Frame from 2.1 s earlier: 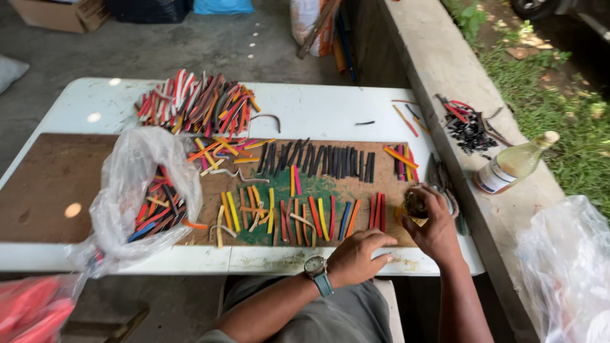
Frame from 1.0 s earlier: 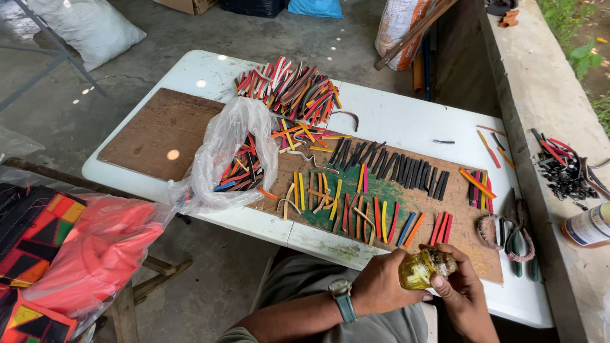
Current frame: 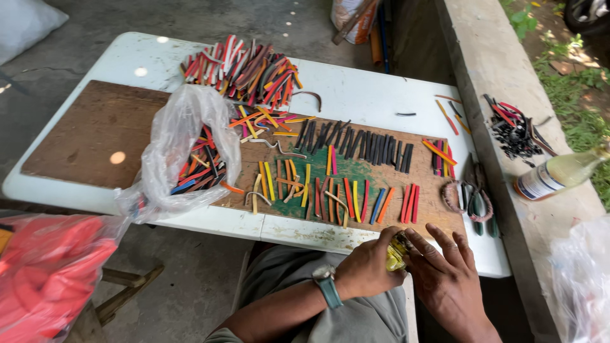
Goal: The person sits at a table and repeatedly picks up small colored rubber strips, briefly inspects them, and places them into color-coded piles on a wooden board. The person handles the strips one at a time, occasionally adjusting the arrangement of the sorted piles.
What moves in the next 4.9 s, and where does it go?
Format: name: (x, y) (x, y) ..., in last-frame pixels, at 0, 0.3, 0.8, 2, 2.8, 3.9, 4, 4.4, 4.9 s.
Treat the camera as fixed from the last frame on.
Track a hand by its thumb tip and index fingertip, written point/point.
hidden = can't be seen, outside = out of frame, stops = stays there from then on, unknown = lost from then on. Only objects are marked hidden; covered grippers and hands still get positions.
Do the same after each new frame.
small yellow glue jar: (397, 252) (406, 258) (391, 238) (365, 94) (369, 91) stops
left hand: (404, 276)/(397, 226) (407, 278)/(412, 235) (396, 258)/(385, 211) (367, 117)/(351, 83) (242, 196)/(242, 151) (258, 210)/(247, 161) (236, 179)/(240, 131) (193, 169)/(205, 118) (293, 199)/(309, 173)
right hand: (415, 266)/(408, 251) (416, 259)/(416, 243) (398, 250)/(399, 235) (459, 230)/(488, 213) (272, 265)/(260, 193) (280, 219)/(274, 211) (282, 226)/(270, 199) (266, 269)/(247, 198) (287, 260)/(280, 239)

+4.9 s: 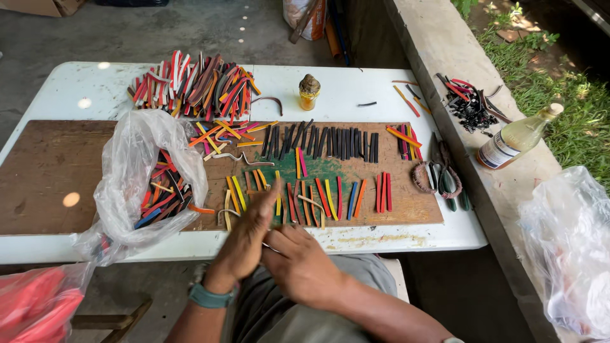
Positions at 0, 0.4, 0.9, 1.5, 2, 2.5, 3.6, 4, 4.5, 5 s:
yellow and orange rubber strip: (404, 136) (404, 136) (404, 136) (404, 136) (404, 136) (404, 136) (404, 136) (404, 136) (404, 136) (422, 131)
left hand: (257, 212)/(272, 181) (284, 178)/(307, 128) (300, 165)/(285, 124) (259, 200)/(295, 155) (233, 243)/(245, 173) (221, 187)/(231, 142) (288, 157)/(326, 135) (325, 187)/(359, 154) (309, 181)/(324, 147) (378, 217)/(394, 203)
right hand: (264, 274)/(253, 254) (331, 221)/(319, 201) (303, 257)/(307, 194) (295, 223)/(294, 216) (260, 227)/(264, 174) (290, 263)/(277, 211) (345, 217)/(332, 214) (349, 223)/(376, 181) (334, 216)/(339, 173) (420, 140)/(441, 117)

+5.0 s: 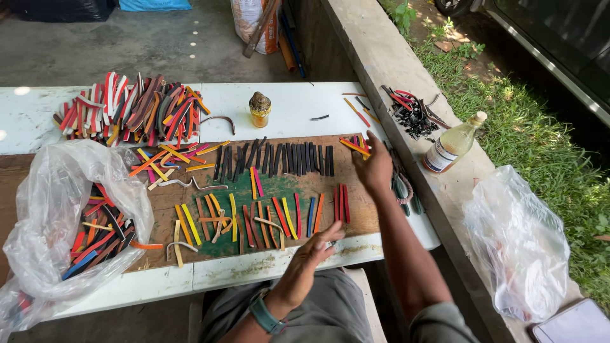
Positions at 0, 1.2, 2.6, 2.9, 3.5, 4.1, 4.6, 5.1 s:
black rubber strip: (332, 160) (332, 160) (346, 155) (328, 188) (239, 228) (238, 252) (244, 252) (249, 255)
left hand: (318, 242)/(334, 223) (314, 219)/(340, 214) (308, 260)/(312, 255) (305, 219)/(294, 203) (243, 240)/(237, 234) (237, 258)/(235, 247) (245, 256)/(242, 245) (247, 258)/(245, 247)
right hand: (354, 155)/(370, 132) (335, 244)/(346, 209) (357, 147)/(362, 136) (338, 172)/(341, 157) (339, 182)/(336, 174) (333, 200)/(337, 189) (332, 189)/(325, 182) (310, 193)/(302, 199)

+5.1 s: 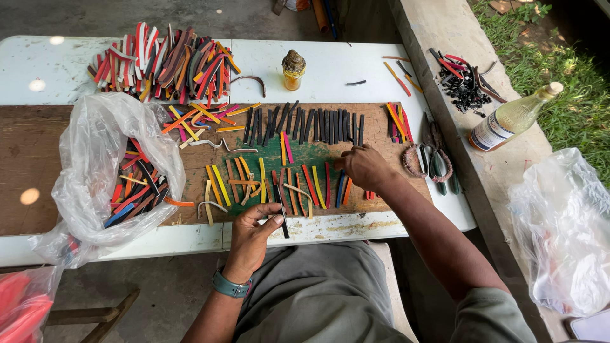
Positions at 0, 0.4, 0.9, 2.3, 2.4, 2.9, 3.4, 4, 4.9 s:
black rubber strip: (283, 217) (287, 212) (320, 194) (313, 184) (312, 184) (321, 185) (320, 190) (315, 196) (314, 204)
blue rubber strip: (340, 189) (360, 137) (329, 198) (335, 191) (337, 193) (330, 189) (324, 193) (320, 193) (319, 204)
left hand: (281, 220)/(279, 209) (289, 216)/(286, 201) (315, 216)/(322, 191) (317, 215)/(313, 180) (317, 214)/(312, 179) (318, 214)/(322, 179) (318, 212)/(320, 182) (312, 214)/(307, 176) (310, 207)/(302, 182)
right hand: (347, 162)/(337, 167) (393, 144)/(381, 140) (330, 219)/(323, 194) (329, 215)/(335, 186) (330, 214)/(335, 186) (327, 214)/(332, 188) (326, 213)/(330, 192) (319, 219)/(326, 193) (321, 213)/(329, 195)

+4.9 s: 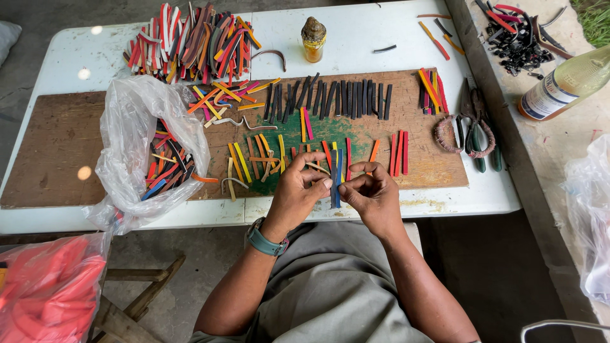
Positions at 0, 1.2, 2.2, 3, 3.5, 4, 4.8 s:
black rubber strip: (334, 179) (335, 188) (336, 200) (338, 190) (342, 187) (350, 189) hidden
blue rubber strip: (339, 179) (340, 188) (341, 200) (343, 190) (346, 187) (353, 187) hidden
left hand: (329, 182)/(323, 157) (332, 176)/(323, 156) (335, 176)/(327, 158) (336, 170)/(325, 159) (339, 179)/(328, 154) (341, 177)/(335, 158) (313, 168)/(311, 160)
right hand: (343, 189)/(352, 170) (345, 183)/(356, 171) (351, 179)/(364, 171) (359, 177)/(363, 163) (352, 181)/(348, 177) (358, 180)/(357, 177) (439, 85)/(438, 78)

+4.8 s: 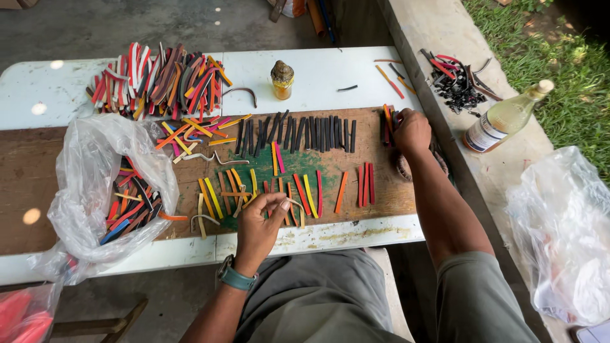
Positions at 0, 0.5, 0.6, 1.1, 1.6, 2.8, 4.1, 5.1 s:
black rubber strip: (353, 136) (353, 136) (353, 136) (357, 141) (331, 206) (328, 213) (326, 222) (329, 218)
orange rubber strip: (341, 192) (341, 192) (341, 192) (341, 192) (341, 192) (337, 218) (332, 222) (335, 218)
left hand: (288, 203)/(286, 194) (282, 196)/(278, 192) (285, 197)/(281, 189) (277, 202)/(272, 194) (325, 204)/(317, 187) (318, 229)/(326, 206) (314, 221)/(306, 190) (313, 219)/(305, 192)
right hand: (400, 123)/(398, 117) (396, 135)/(392, 130) (374, 131)/(374, 128) (363, 127)/(369, 122) (341, 184)/(342, 168) (335, 228)/(329, 207) (323, 230)/(325, 203) (323, 224)/(328, 201)

